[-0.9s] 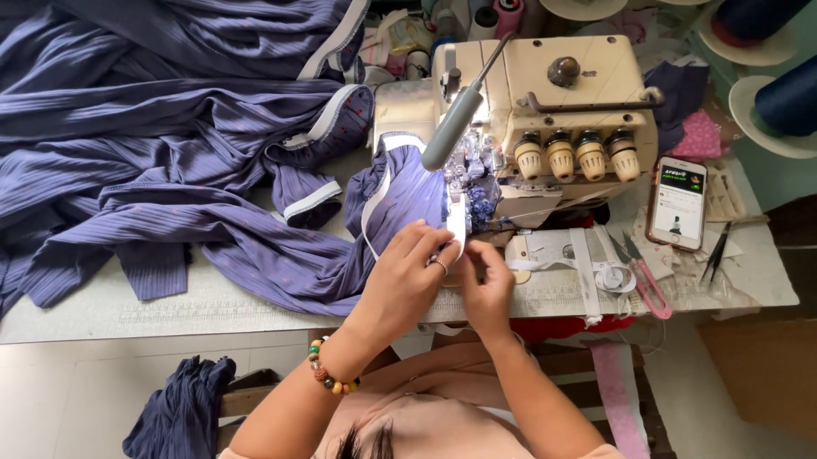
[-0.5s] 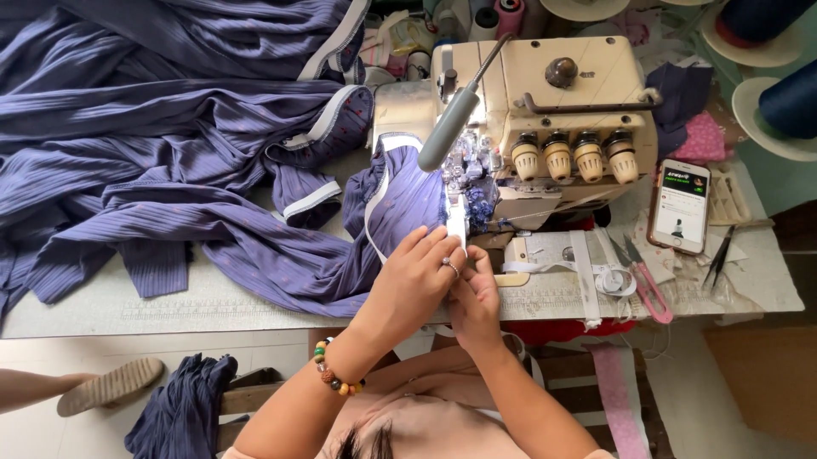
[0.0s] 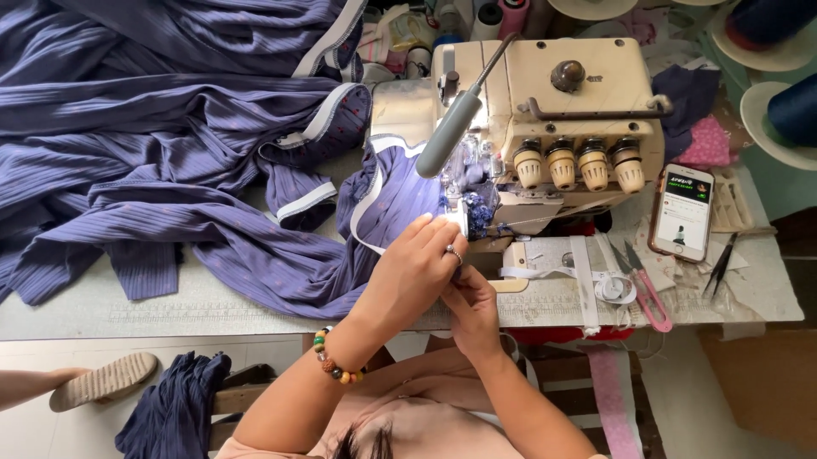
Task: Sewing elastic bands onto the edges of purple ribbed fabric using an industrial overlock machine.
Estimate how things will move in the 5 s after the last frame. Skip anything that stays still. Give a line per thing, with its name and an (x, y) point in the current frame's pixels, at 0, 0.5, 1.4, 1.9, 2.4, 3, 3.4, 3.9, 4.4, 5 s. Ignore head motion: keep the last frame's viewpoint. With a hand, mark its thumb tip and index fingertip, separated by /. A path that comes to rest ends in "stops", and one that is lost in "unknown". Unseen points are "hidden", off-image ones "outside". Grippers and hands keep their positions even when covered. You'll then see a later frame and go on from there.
purple ribbed garment: (398, 204) (391, 198) (443, 274) (404, 318) (266, 333) (294, 295) (312, 346) (257, 385) (359, 282) (393, 281)
white elastic band: (453, 227) (450, 223) (422, 254) (368, 400) (318, 349) (313, 320) (301, 339) (313, 409) (414, 349) (448, 341)
left hand: (453, 248)/(460, 237) (448, 246)/(451, 236) (363, 291)/(358, 264) outside outside (194, 415)/(213, 421) (214, 426)/(222, 416) outside (328, 369)/(330, 299) (369, 305)/(394, 284)
right hand: (444, 286)/(443, 285) (445, 282)/(443, 279) (470, 398)/(468, 369) (524, 368)/(506, 331) unknown

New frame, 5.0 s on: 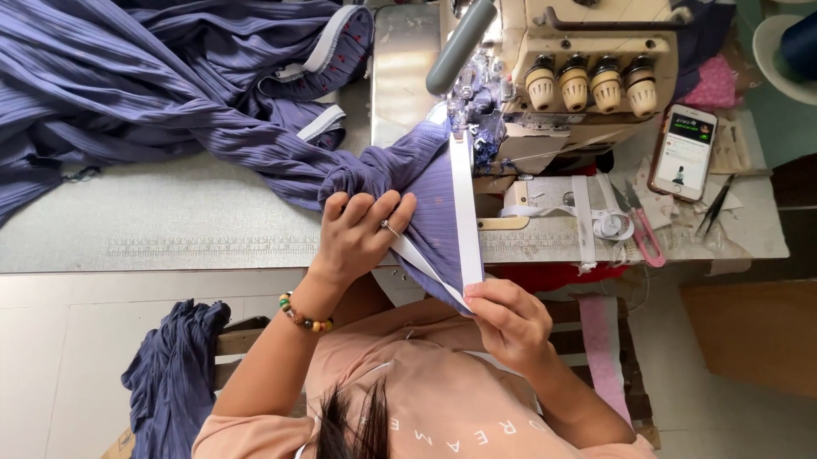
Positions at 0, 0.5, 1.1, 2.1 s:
purple ribbed garment: (415, 191) (419, 155) (391, 154) (390, 207)
white elastic band: (468, 249) (468, 199) (429, 176) (449, 287)
left hand: (391, 213)/(415, 196) (384, 145)/(412, 144) (355, 232)/(348, 150) (396, 259)/(428, 260)
right hand: (466, 306)/(462, 305) (473, 242)/(466, 237) (467, 169)/(453, 163) (434, 400)/(440, 391)

